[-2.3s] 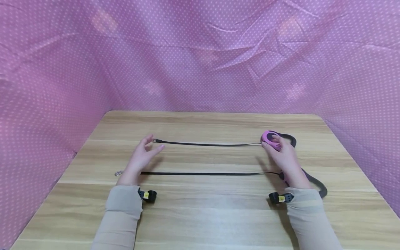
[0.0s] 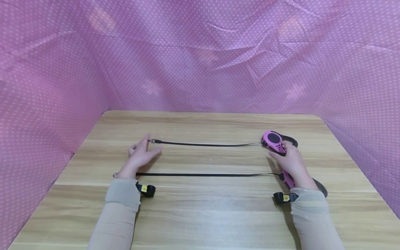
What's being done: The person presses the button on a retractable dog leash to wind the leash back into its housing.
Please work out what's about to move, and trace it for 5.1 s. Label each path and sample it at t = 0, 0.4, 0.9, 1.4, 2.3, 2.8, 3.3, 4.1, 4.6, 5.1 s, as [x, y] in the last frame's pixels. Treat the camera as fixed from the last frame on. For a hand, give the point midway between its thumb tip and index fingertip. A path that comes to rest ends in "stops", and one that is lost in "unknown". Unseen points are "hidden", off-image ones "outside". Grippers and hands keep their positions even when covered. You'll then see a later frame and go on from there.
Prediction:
left hand: [152, 140] [150, 141] [152, 146] [153, 153] [152, 156] [152, 152] [153, 151] [151, 146] [151, 144] [149, 142]
right hand: [273, 145] [274, 146] [275, 146] [274, 152] [270, 157] [268, 155] [267, 149] [273, 150] [272, 152] [274, 147]

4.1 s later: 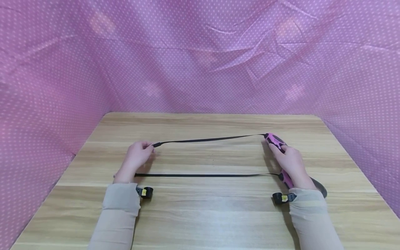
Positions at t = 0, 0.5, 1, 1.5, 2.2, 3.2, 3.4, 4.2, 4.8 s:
pink and black retractable dog leash: [276, 142] [276, 142] [275, 142] [276, 140] [276, 139] [274, 135] [273, 135] [272, 135] [268, 135]
right hand: [272, 150] [271, 152] [273, 147] [275, 148] [277, 147] [277, 143] [275, 143] [273, 143] [271, 143]

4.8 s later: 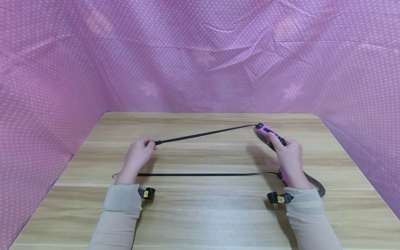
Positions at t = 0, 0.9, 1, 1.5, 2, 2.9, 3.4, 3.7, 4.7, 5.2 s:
pink and black retractable dog leash: [266, 134] [264, 135] [264, 135] [263, 135] [263, 136] [261, 136] [259, 137] stops
left hand: [152, 144] [153, 143] [153, 143] [154, 143] [154, 144] [155, 143] [156, 143] [157, 144] [162, 145] [164, 146]
right hand: [269, 142] [267, 142] [267, 142] [266, 143] [265, 143] [266, 144] [264, 145] [262, 145] stops

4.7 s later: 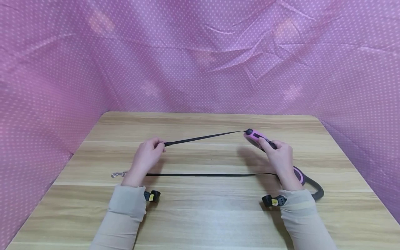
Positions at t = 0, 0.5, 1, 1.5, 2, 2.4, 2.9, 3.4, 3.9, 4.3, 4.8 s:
pink and black retractable dog leash: [256, 138] [256, 138] [254, 140] [252, 140] [250, 141] [248, 142] [247, 143] [246, 144] [246, 146] stops
left hand: [162, 145] [164, 146] [166, 148] [168, 147] [169, 147] [170, 148] [172, 148] [174, 147] [177, 148] stops
right hand: [259, 145] [259, 146] [258, 147] [254, 148] [253, 148] [251, 148] [250, 150] [249, 149] stops

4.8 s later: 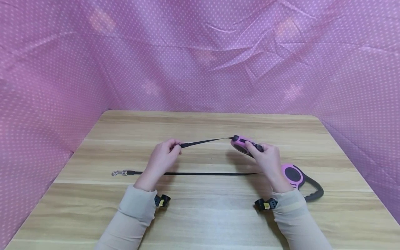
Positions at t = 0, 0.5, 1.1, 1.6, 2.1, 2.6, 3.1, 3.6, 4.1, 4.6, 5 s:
pink and black retractable dog leash: [244, 145] [243, 145] [242, 144] [241, 145] [240, 145] [238, 146] [237, 147] [236, 148] stops
left hand: [179, 146] [180, 146] [181, 146] [182, 146] [182, 147] [182, 147] [184, 147] [185, 147] [186, 147] stops
right hand: [247, 150] [246, 151] [245, 152] [244, 153] [244, 154] [242, 155] [241, 156] [240, 156] stops

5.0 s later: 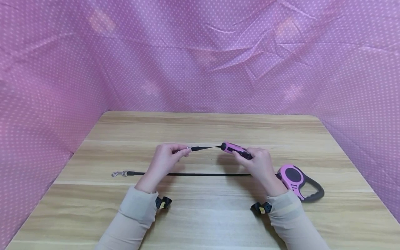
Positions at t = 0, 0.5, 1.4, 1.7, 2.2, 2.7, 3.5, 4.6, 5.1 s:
pink and black retractable dog leash: [234, 149] [232, 150] [230, 151] [230, 152] [228, 153] [227, 153] [226, 154] stops
left hand: [188, 150] [188, 149] [189, 149] [191, 151] [191, 151] [192, 152] [194, 153] [191, 158] [190, 161]
right hand: [238, 159] [237, 159] [235, 161] [234, 162] [233, 163] [232, 163] [230, 165] [231, 167] [227, 168]

